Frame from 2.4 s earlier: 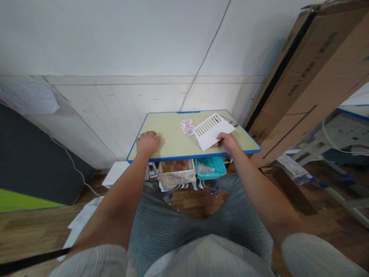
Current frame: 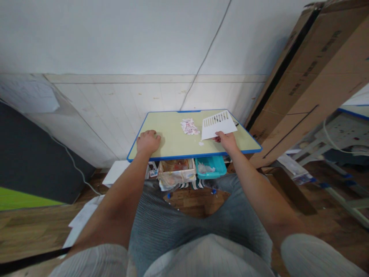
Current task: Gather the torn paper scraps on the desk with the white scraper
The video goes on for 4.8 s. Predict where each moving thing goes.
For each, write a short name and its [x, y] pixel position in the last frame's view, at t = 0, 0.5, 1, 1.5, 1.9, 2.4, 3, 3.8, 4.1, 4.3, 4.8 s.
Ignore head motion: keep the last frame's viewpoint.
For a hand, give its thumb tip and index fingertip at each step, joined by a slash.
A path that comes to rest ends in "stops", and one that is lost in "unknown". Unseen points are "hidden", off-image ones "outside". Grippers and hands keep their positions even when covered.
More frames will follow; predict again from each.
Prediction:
white slotted plastic scraper: [219, 125] [219, 129] [214, 132] [217, 128] [216, 127] [215, 128] [213, 130] [212, 133] [213, 132] [213, 132] [216, 127]

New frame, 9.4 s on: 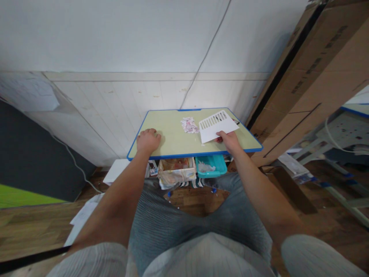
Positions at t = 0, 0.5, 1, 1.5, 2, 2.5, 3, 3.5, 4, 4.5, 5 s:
white slotted plastic scraper: [218, 126] [217, 128] [216, 130] [222, 131] [220, 133] [221, 132] [217, 134] [216, 133] [212, 118] stops
right hand: [217, 133]/[217, 134] [217, 134]/[217, 135] [218, 135]/[219, 134] [222, 137]/[222, 139] [221, 138]/[222, 141] [220, 138]/[221, 138] [218, 139]/[219, 139] [218, 139]/[219, 140] [208, 124]/[208, 124] [207, 125]/[207, 124] [209, 128]/[209, 128]

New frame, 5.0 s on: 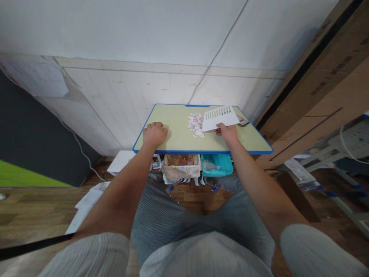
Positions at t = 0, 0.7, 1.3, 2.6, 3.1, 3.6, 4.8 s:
white slotted plastic scraper: [220, 119] [220, 120] [219, 120] [218, 122] [219, 126] [223, 130] [225, 119]
right hand: [216, 126]/[216, 126] [215, 128]/[216, 129] [214, 128]/[216, 127] [216, 130]/[217, 132] [218, 132]/[219, 134] [222, 137]/[222, 140] [219, 125]/[221, 127]

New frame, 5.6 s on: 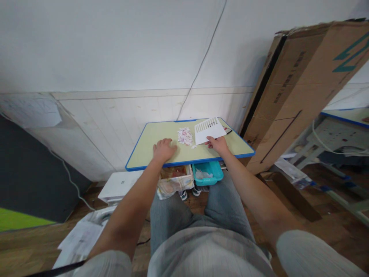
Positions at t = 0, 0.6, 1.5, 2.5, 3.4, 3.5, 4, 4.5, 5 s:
white slotted plastic scraper: [209, 130] [213, 135] [211, 138] [214, 132] [206, 138] [205, 137] [204, 138] [203, 139] [200, 140]
right hand: [207, 138]/[208, 139] [211, 140]/[212, 143] [213, 141]/[214, 143] [211, 139]/[212, 143] [202, 144]/[204, 149] [201, 144]/[203, 149] [200, 145]/[202, 150] [198, 145]/[201, 150] [196, 147]/[199, 152]

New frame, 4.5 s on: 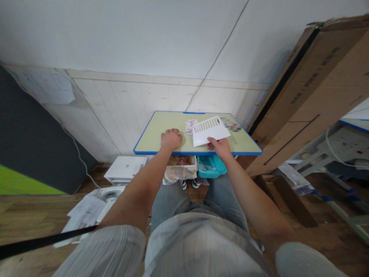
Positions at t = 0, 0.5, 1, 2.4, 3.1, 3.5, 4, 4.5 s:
white slotted plastic scraper: [210, 132] [207, 132] [204, 132] [222, 125] [223, 125] [224, 129] [220, 131] [219, 132]
right hand: [205, 137]/[207, 143] [203, 139]/[205, 145] [200, 140]/[203, 142] [218, 132]/[217, 136] [219, 132]/[218, 138] stops

